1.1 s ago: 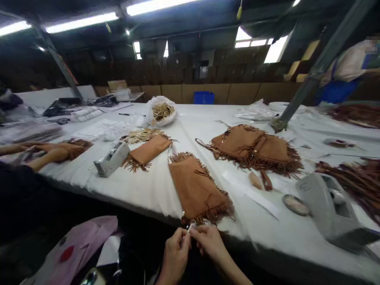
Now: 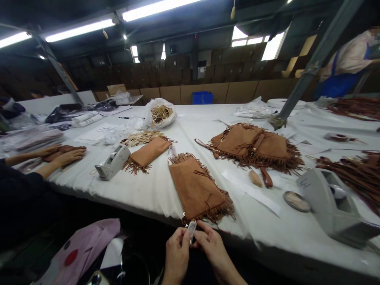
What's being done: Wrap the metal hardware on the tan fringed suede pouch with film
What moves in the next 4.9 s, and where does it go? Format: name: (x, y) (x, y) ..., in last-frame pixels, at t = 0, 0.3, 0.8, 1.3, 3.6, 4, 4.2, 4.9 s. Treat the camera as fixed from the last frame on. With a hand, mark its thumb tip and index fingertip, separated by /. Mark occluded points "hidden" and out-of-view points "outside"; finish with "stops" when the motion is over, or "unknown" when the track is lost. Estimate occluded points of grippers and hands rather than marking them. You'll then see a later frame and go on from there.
translucent film strip: (192, 230) (192, 228) (192, 228) (193, 240) hidden hidden (224, 236) (224, 236)
translucent film strip: hidden hidden hidden hidden hidden (267, 177) (237, 194) (227, 205)
right hand: (193, 229)/(193, 221) (192, 228)/(197, 218) (191, 228)/(195, 217) (191, 224)/(194, 216) (278, 184)/(277, 186) (272, 182)/(269, 185) (240, 198)/(242, 196) (227, 218)/(228, 224)

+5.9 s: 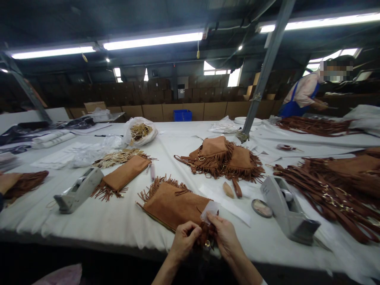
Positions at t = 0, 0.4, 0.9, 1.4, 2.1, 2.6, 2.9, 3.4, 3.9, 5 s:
translucent film strip: (210, 211) (207, 215) (210, 211) (216, 208) (211, 217) (205, 222) (205, 224) (203, 219) (200, 218) (204, 218)
left hand: (201, 226)/(201, 236) (202, 226)/(202, 235) (205, 233)/(203, 229) (199, 229)/(204, 227) (203, 231)/(201, 230) (197, 225)/(197, 232) (196, 228)/(198, 236) (200, 227)/(198, 228) (194, 227)/(197, 234) (198, 229)/(200, 232)
right hand: (206, 211)/(206, 219) (207, 211)/(205, 227) (204, 216)/(204, 223) (211, 210)/(210, 215) (201, 226)/(204, 241) (202, 235)/(201, 238) (204, 225)/(201, 228) (199, 230)/(198, 230) (197, 224)/(197, 231) (201, 224)/(203, 229)

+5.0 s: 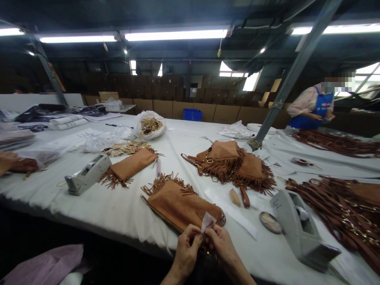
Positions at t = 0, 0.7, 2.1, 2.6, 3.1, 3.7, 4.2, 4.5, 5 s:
tan fringed suede pouch: (181, 205) (181, 206) (178, 211) (177, 212) (176, 213) (181, 207) stops
translucent film strip: (208, 223) (210, 233) (205, 238) (204, 239) (203, 240) (206, 230) (205, 229) (208, 229) (202, 228)
small piece of clear tape: hidden hidden hidden (327, 239) outside (201, 238) (200, 236) hidden hidden
left hand: (201, 234)/(202, 236) (202, 243)/(209, 250) (201, 246)/(200, 253) unknown
right hand: (205, 229)/(206, 234) (202, 229)/(205, 237) (344, 240)/(333, 249) (338, 247)/(333, 248) (335, 278)/outside (202, 237)/(202, 250) (200, 234)/(202, 246) (201, 234)/(202, 246) (202, 238)/(198, 240)

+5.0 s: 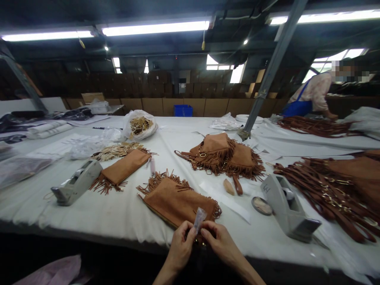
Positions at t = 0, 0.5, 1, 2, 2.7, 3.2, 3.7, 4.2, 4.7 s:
tan fringed suede pouch: (179, 202) (176, 201) (178, 201) (178, 201) (178, 207) (185, 213) (160, 181) (142, 158) (142, 158)
translucent film strip: (199, 219) (195, 217) (202, 225) (202, 224) (201, 231) hidden hidden hidden hidden
left hand: (196, 226)/(197, 233) (191, 227)/(194, 230) (194, 227)/(198, 231) (194, 237)/(195, 231) (177, 226)/(172, 220) (178, 225)/(171, 225) unknown
right hand: (200, 228)/(196, 231) (203, 228)/(201, 219) (197, 226)/(197, 226) (197, 222)/(197, 219) (214, 204)/(214, 200) (205, 218)/(197, 215) (215, 209)/(209, 208) (230, 160)/(234, 158) (221, 141)/(222, 143)

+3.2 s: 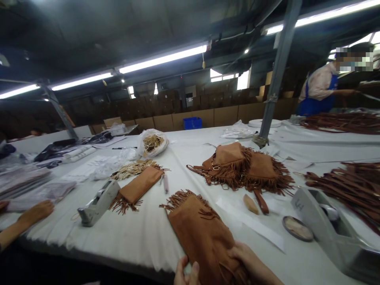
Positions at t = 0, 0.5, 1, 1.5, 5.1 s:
tan fringed suede pouch: (202, 237) (173, 201) (154, 176) stops
right hand: (225, 246)/(216, 241) (234, 234)/(229, 232) (247, 173)/(251, 171) (234, 153)/(235, 155) (297, 230)/(294, 232)

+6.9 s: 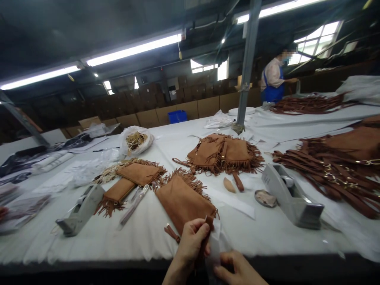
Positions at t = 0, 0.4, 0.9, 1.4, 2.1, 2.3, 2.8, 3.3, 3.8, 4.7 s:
translucent film strip: (214, 249) (234, 232) (231, 224) (229, 224) (222, 229) (223, 227) (223, 216) (211, 207) (213, 192) (213, 209)
left hand: (210, 221)/(213, 228) (205, 221)/(208, 220) (214, 238)/(219, 246) (214, 244)/(209, 223) (210, 234)/(205, 243) (213, 230)/(209, 237) (208, 228)/(200, 206) (203, 232)/(206, 239) (199, 231)/(204, 234) (194, 228)/(195, 224)
right hand: (215, 269)/(221, 282) (224, 229)/(219, 236) (219, 224)/(215, 226) (218, 225)/(215, 230) (208, 233)/(211, 246) (211, 229)/(210, 234) (206, 226)/(204, 228) (203, 220)/(202, 224) (203, 215)/(202, 217) (196, 229)/(192, 231)

